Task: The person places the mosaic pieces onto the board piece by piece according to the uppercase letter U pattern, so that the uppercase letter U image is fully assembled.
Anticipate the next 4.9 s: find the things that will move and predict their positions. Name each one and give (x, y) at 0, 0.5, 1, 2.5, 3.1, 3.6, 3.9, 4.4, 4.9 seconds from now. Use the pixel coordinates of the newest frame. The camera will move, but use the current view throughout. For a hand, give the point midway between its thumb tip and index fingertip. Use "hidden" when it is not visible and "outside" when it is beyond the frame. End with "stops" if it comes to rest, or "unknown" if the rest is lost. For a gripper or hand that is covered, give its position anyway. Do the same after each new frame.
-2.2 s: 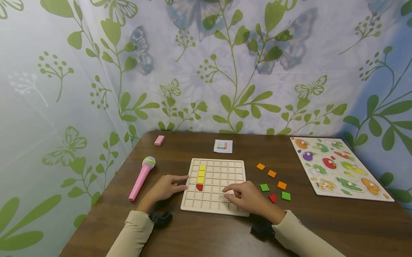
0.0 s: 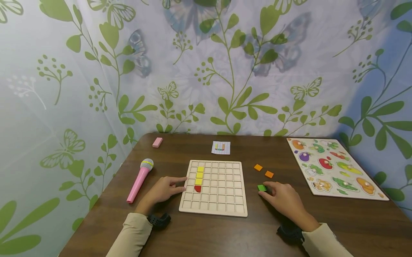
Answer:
green square mosaic piece: (262, 188) (262, 188) (262, 188) (260, 188) (254, 190) (246, 188) (241, 189) (230, 189) (220, 190)
right hand: (264, 189) (264, 189) (264, 189) (263, 190) (257, 192) (248, 191) (242, 191) (232, 192) (222, 193)

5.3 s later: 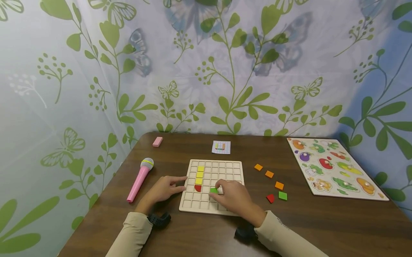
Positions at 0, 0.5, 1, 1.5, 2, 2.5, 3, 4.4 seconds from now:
green square mosaic piece: (214, 191) (210, 189) (206, 188) stops
right hand: (216, 193) (212, 190) (208, 190) (207, 190) (209, 190) (216, 191) (232, 197) (283, 197)

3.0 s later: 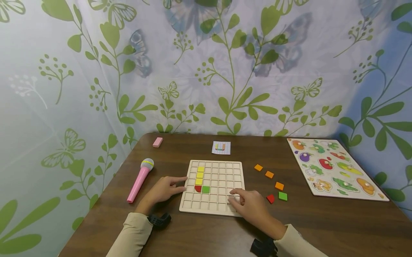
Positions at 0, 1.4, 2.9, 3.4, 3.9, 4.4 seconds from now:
right hand: (232, 198) (283, 197) stops

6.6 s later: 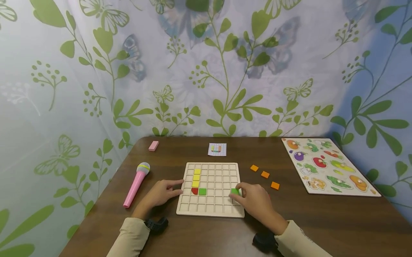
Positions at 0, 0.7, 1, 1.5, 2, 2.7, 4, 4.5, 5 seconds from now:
green square mosaic piece: (235, 191) (222, 193) (216, 192) (212, 192) stops
right hand: (236, 194) (223, 195) (216, 195) (212, 195) (211, 194) (212, 193) (250, 202) (267, 201) (270, 200)

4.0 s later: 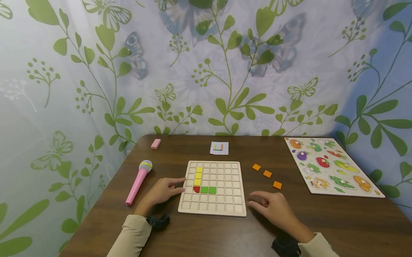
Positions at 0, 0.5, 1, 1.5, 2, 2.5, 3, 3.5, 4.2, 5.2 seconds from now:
red quarter-circle mosaic piece: (269, 198) (269, 198) (268, 197) (269, 197) (268, 198) (268, 198) (265, 197) (262, 197) (254, 196) (232, 196)
right hand: (252, 201) (269, 201) (272, 199) (271, 198) (271, 199) (271, 200) (268, 199) (264, 199) (257, 199) (234, 198)

